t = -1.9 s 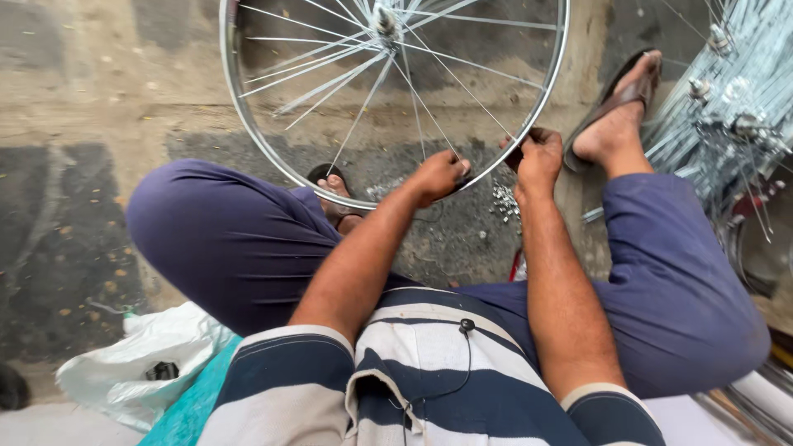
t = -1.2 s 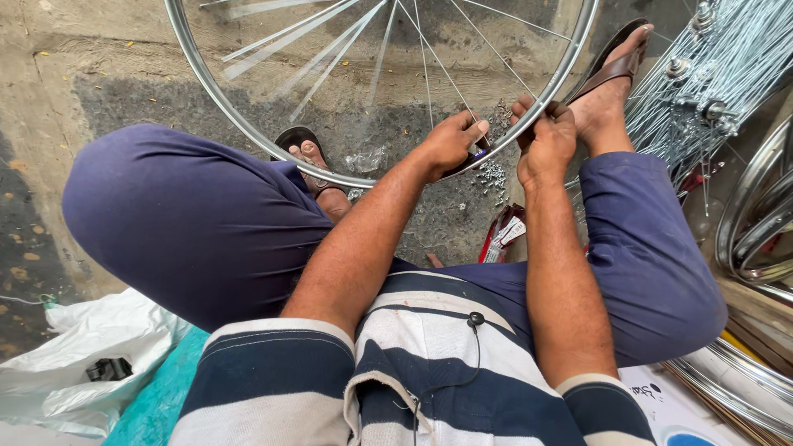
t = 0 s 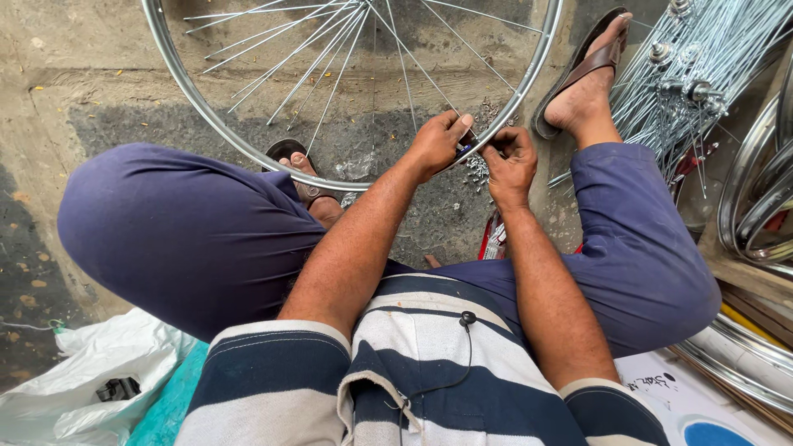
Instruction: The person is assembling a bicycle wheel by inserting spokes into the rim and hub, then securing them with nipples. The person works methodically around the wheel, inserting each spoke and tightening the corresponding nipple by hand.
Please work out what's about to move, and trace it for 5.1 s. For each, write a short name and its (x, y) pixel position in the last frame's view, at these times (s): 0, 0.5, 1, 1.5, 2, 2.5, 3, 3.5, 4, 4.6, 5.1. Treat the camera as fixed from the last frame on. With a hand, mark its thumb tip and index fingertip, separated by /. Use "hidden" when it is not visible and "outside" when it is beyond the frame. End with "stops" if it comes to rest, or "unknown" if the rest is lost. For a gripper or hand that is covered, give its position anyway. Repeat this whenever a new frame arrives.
silver spoked bicycle wheel: (359, 25) (355, 35) (365, 29) (384, 9) (376, 15) (373, 15) (374, 20) outside outside outside outside
left hand: (470, 117)/(468, 134) (479, 125)/(466, 132) (493, 118)/(479, 130) (502, 129)/(490, 133) (498, 124)/(480, 130) (493, 126)/(476, 133) (497, 124)/(487, 123) (499, 125)/(483, 123) (490, 122)/(473, 130) (491, 124)/(475, 133) (471, 109)/(466, 103)
right hand: (481, 144)/(492, 138) (486, 134)/(489, 128) (515, 127)/(520, 117) (501, 138)/(503, 138) (505, 138)/(508, 134) (505, 141)/(506, 136) (494, 133)/(505, 132) (484, 135)/(488, 141) (553, 114)/(554, 108) (544, 116)/(545, 105) (519, 119)/(520, 109)

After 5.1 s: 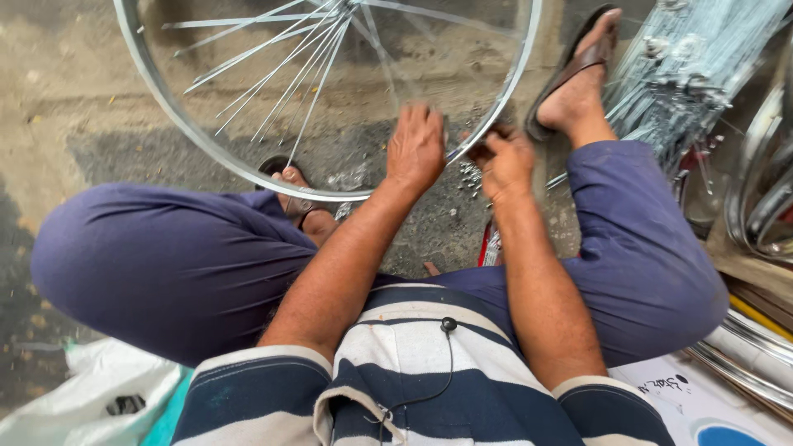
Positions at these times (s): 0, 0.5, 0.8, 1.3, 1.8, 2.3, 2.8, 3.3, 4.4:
silver spoked bicycle wheel: (337, 19) (358, 33) (329, 32) (346, 43) (339, 37) (346, 36) outside outside outside
left hand: (436, 128)/(431, 122) (444, 119)/(428, 104) (450, 112)/(450, 105) (450, 133)/(451, 141) (453, 127)/(451, 135) (454, 126)/(454, 134) (441, 134)/(438, 125) (418, 120)/(409, 121) outside
right hand: (491, 132)/(492, 122) (528, 113)/(531, 103) (504, 124)/(504, 114) (528, 105)/(531, 95) (468, 163)/(473, 154) (466, 154)/(488, 145) (452, 156)/(452, 138) (435, 159)/(434, 137) (458, 142)/(456, 124)

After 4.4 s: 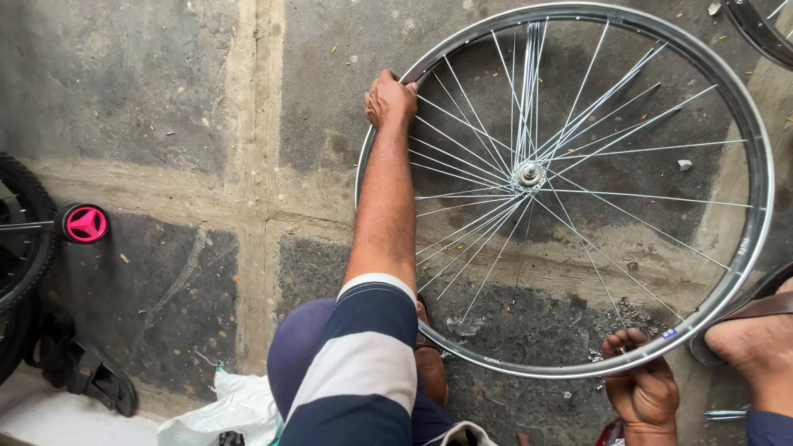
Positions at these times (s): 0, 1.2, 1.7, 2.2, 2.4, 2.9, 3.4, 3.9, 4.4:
silver spoked bicycle wheel: (545, 183) (557, 189) (552, 187) (542, 192) (542, 192) (537, 198) (527, 204) (528, 206) (519, 205)
left hand: (414, 83)/(395, 81) (400, 98)/(397, 84) (398, 83)/(399, 75) (428, 54)/(429, 45) (425, 58)/(428, 48) (469, 31)/(481, 21) (499, 23)/(509, 13) (556, 17)/(570, 13) (577, 22)/(590, 22)
right hand: (631, 357)/(634, 337) (630, 365)/(633, 346) (625, 361)/(626, 343) (618, 363)/(620, 342) (620, 362)/(621, 340) (622, 366)/(621, 344) (613, 371)/(616, 349) (609, 374)/(609, 354) (605, 370)/(605, 351)

